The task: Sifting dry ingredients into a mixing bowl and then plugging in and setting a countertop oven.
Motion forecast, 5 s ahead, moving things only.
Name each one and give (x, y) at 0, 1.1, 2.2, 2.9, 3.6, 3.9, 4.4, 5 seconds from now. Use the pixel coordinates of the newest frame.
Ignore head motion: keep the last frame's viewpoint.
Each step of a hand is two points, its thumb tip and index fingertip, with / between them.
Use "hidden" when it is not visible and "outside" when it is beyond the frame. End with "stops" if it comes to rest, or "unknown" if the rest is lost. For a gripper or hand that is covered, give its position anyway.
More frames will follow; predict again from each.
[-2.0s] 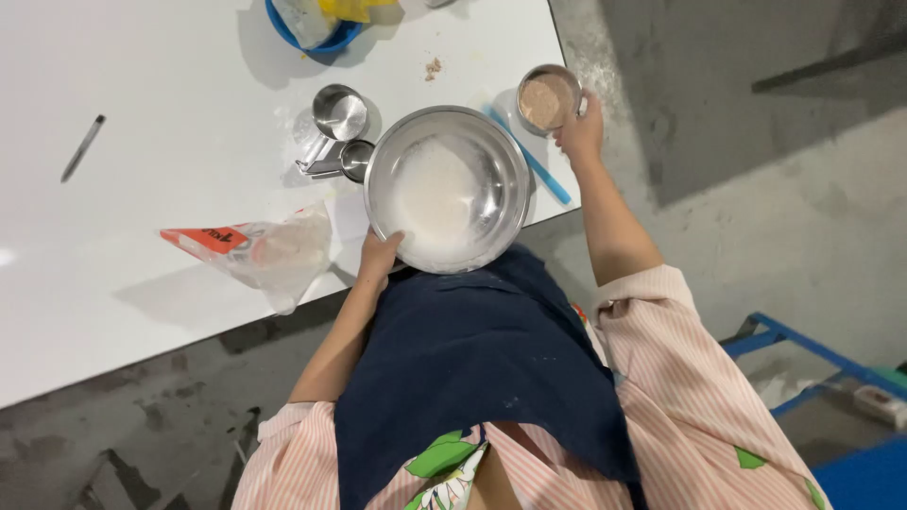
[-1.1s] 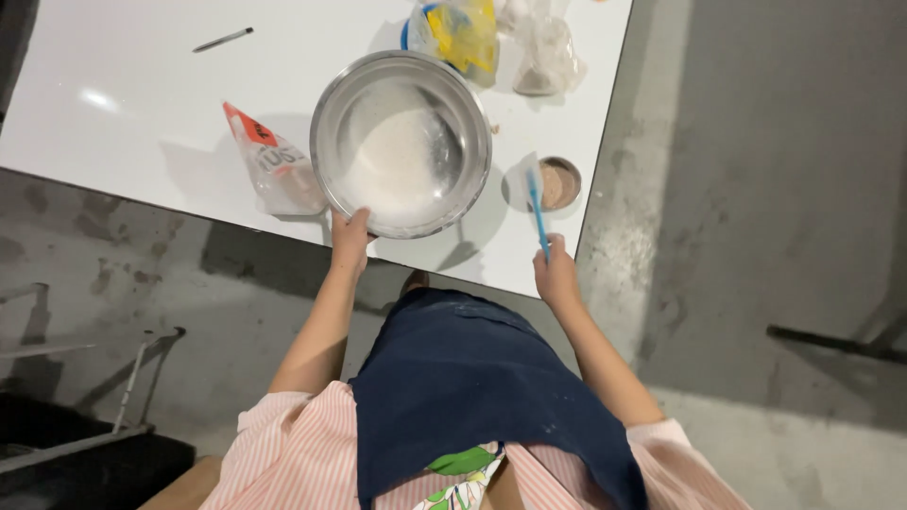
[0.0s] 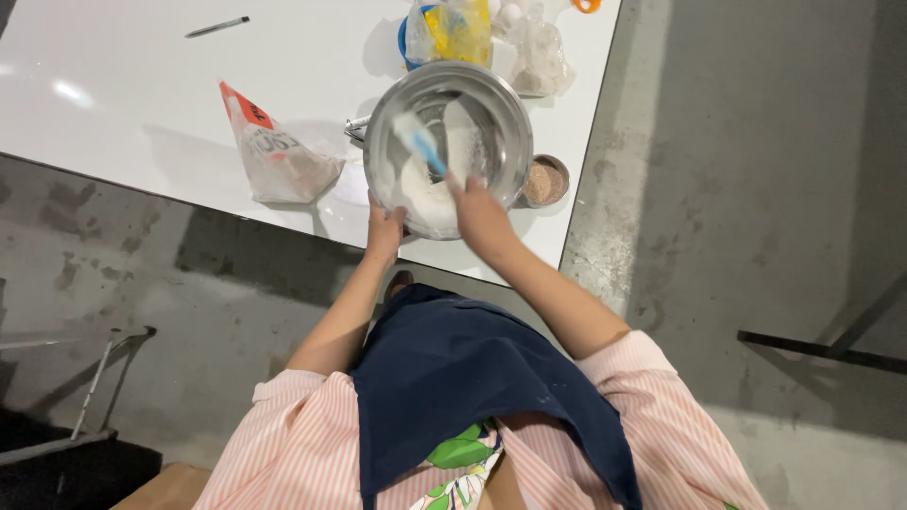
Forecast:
large steel mixing bowl: (448, 149) (437, 152) (462, 156) (448, 115) (379, 62) (380, 51) (387, 49) (289, 24)
blue-handled silicone spatula: (442, 170) (497, 177) (543, 160) (520, 146) (446, 94) (444, 84) (450, 83) (361, 20)
clear and orange plastic flour bag: (278, 153) (278, 153) (278, 153) (264, 147) (280, 157) (264, 151) (285, 156) (250, 158)
left hand: (404, 212)/(383, 182) (393, 212)/(370, 184) (398, 203)/(381, 173) (229, 133)/(230, 120) (232, 155)/(229, 149) (268, 165)/(233, 106) (295, 162)/(304, 143) (227, 149)/(224, 151)
right hand: (472, 201)/(456, 172) (513, 203)/(507, 191) (530, 189)/(544, 194) (485, 177)/(492, 172) (407, 133)/(415, 125) (405, 125)/(413, 115) (409, 123)/(418, 114) (336, 58)/(344, 51)

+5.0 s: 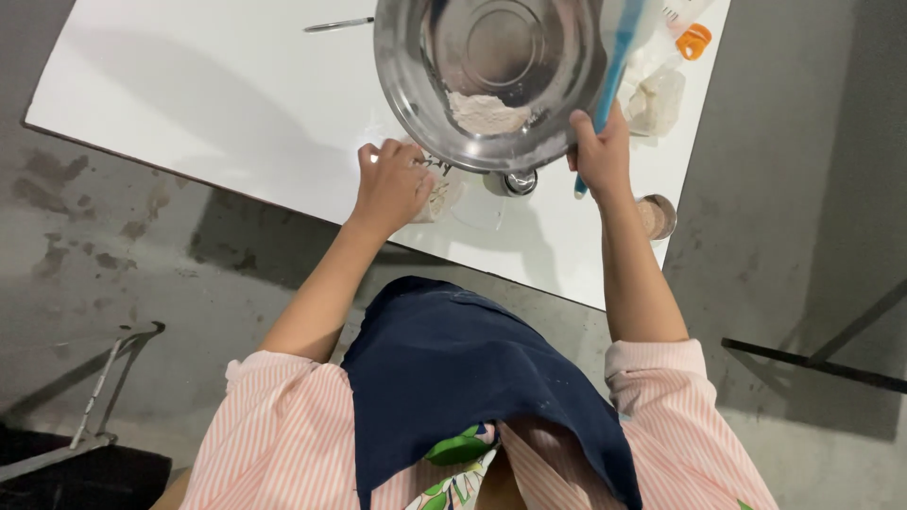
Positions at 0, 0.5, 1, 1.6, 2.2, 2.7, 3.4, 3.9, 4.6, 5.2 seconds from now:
large steel mixing bowl: (496, 57) (455, 50) (461, 62) (429, 91) (427, 121) (432, 117) (574, 262) (580, 252) (572, 244) (573, 239)
blue-handled silicone spatula: (611, 78) (568, 78) (575, 78) (532, 130) (514, 190) (524, 184) (643, 292) (665, 273) (709, 199) (644, 203)
small round metal sifter with brown powder: (653, 218) (653, 218) (653, 218) (653, 218) (653, 218) (653, 218) (653, 218) (653, 218) (683, 205) (631, 234)
clear and orange plastic flour bag: (425, 184) (423, 185) (416, 183) (419, 182) (424, 181) (424, 185) (431, 163) (442, 173) stops
left hand: (433, 182)/(426, 182) (413, 177)/(411, 159) (390, 165)/(390, 154) (388, 162)/(364, 141) (389, 162)/(366, 143) (389, 160)/(368, 141) (431, 142)/(416, 129) (521, 237)/(516, 216) (527, 263)/(516, 226) (525, 256)/(520, 220)
right hand: (578, 111)/(583, 104) (539, 103)/(543, 93) (546, 119)/(554, 114) (527, 142)/(542, 88) (532, 176)/(533, 130) (540, 188)/(542, 133) (621, 308)/(621, 314) (647, 280)/(638, 296) (687, 222)/(701, 203) (645, 239)/(647, 214)

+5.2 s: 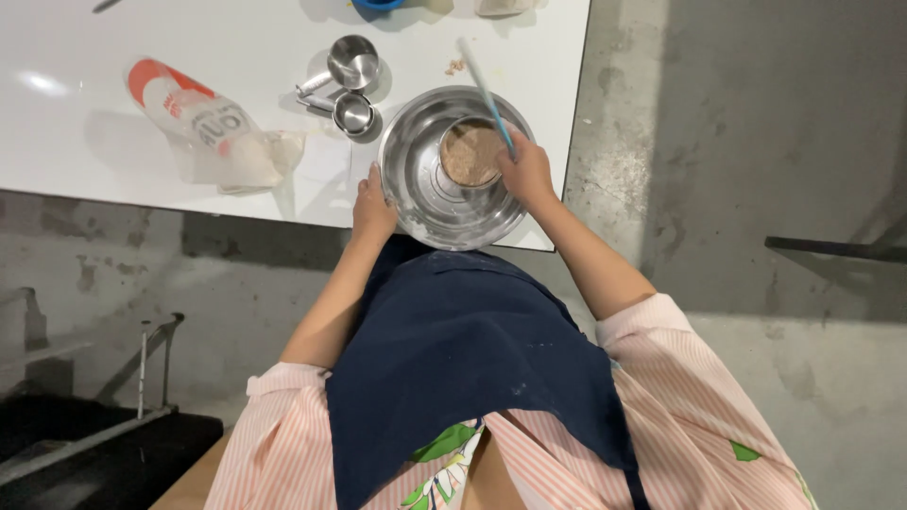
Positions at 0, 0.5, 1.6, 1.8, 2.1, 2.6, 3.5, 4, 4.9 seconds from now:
blue-handled silicone spatula: (490, 108) (467, 150) (488, 186) (476, 171) (492, 179) (471, 187) (491, 148) (492, 160) (481, 164)
small round metal sifter with brown powder: (473, 152) (460, 181) (436, 173) (436, 174) (442, 176) (440, 170) (435, 178) stops
left hand: (387, 200)/(370, 162) (378, 194)/(361, 155) (418, 187)/(406, 156) (417, 185)/(406, 155) (424, 190)/(410, 162) (425, 188)/(411, 151) (418, 194)/(414, 153) (415, 194)/(414, 152) (412, 195)/(407, 146)
right hand: (501, 154)/(501, 120) (486, 172)/(478, 148) (492, 194)/(478, 183) (483, 188)/(469, 173) (490, 186)/(476, 175) (493, 205)/(476, 184) (492, 155)/(472, 151) (494, 165)/(472, 157) (478, 172)/(469, 169)

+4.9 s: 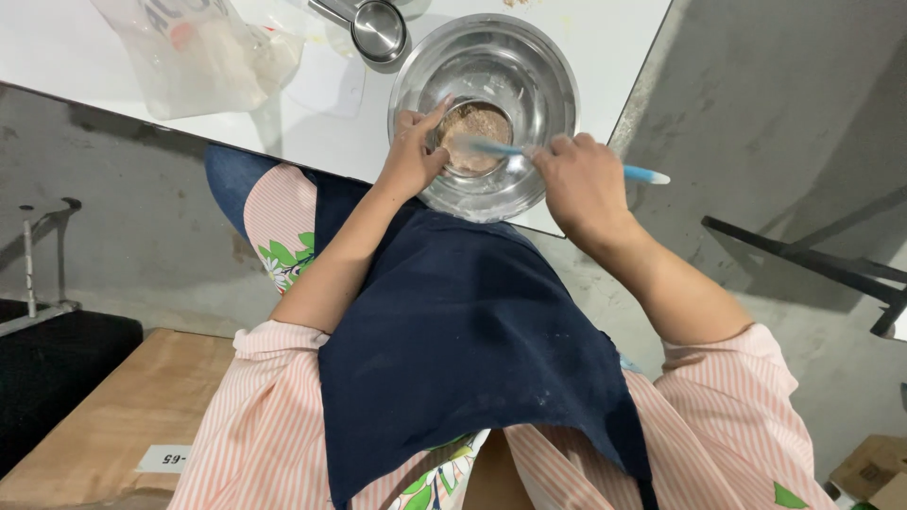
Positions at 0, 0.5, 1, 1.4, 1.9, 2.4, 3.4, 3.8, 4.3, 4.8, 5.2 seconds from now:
blue-handled silicone spatula: (553, 159) (576, 153) (549, 180) (548, 182) (567, 185) (546, 177) (557, 192) (554, 173) (542, 179) (571, 162) (559, 150)
right hand: (548, 169)/(534, 157) (580, 165)/(557, 144) (552, 187)/(537, 167) (550, 188)/(536, 169) (562, 194)/(556, 178) (548, 188)/(540, 168) (554, 193)/(548, 184) (563, 187)/(556, 171) (547, 183)/(539, 176) (600, 170)/(589, 161) (565, 154)/(559, 149)

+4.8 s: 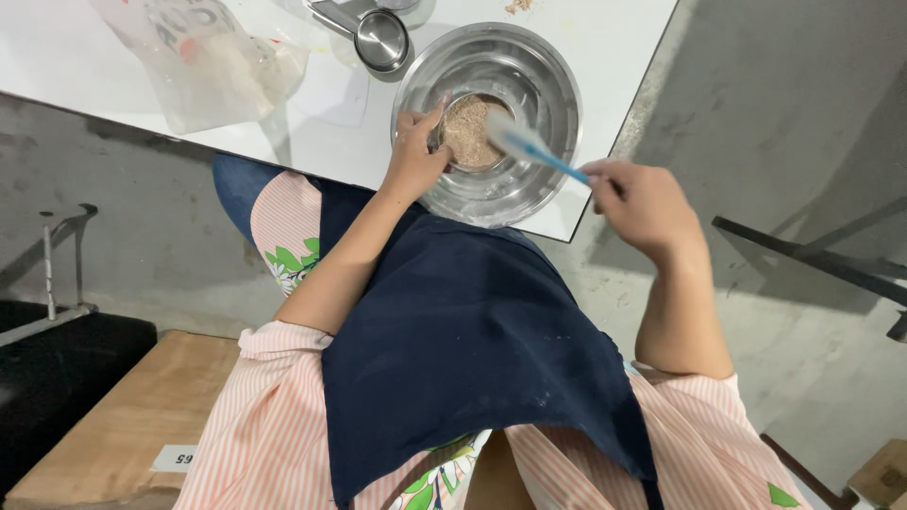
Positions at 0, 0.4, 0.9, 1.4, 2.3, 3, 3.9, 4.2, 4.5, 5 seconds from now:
blue-handled silicone spatula: (570, 170) (557, 158) (572, 169) (549, 180) (543, 143) hidden (502, 156) stops
right hand: (597, 178)/(587, 169) (563, 163)/(557, 157) (576, 169)/(570, 163) (554, 182)/(549, 177) (564, 155)/(558, 145) (461, 159)/(467, 156) (527, 65)/(522, 67) (551, 0)/(557, 3) (586, 23)/(582, 17) (487, 141)/(478, 129)

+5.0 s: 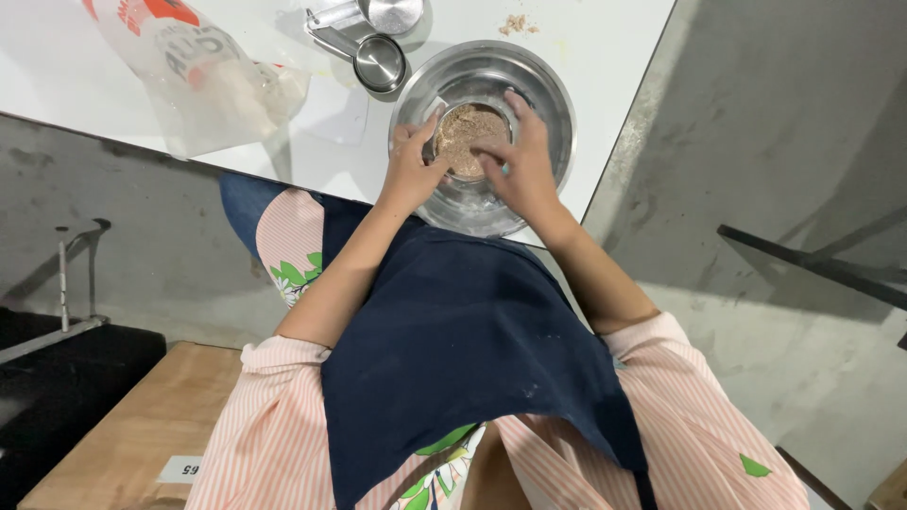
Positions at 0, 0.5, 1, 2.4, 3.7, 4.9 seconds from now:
small round metal sifter with brown powder: (472, 140) (473, 151) (470, 153) (466, 145) (496, 131) (490, 130)
left hand: (446, 162)/(439, 114) (447, 171)/(448, 116) (443, 171)/(443, 116) (436, 163)/(439, 110) (460, 204)/(463, 197) (426, 179)/(429, 169)
right hand: (485, 157)/(476, 146) (467, 159)/(473, 148) (490, 141)/(481, 144) (535, 92)/(533, 86) (526, 149)/(529, 105) (517, 145)/(527, 105)

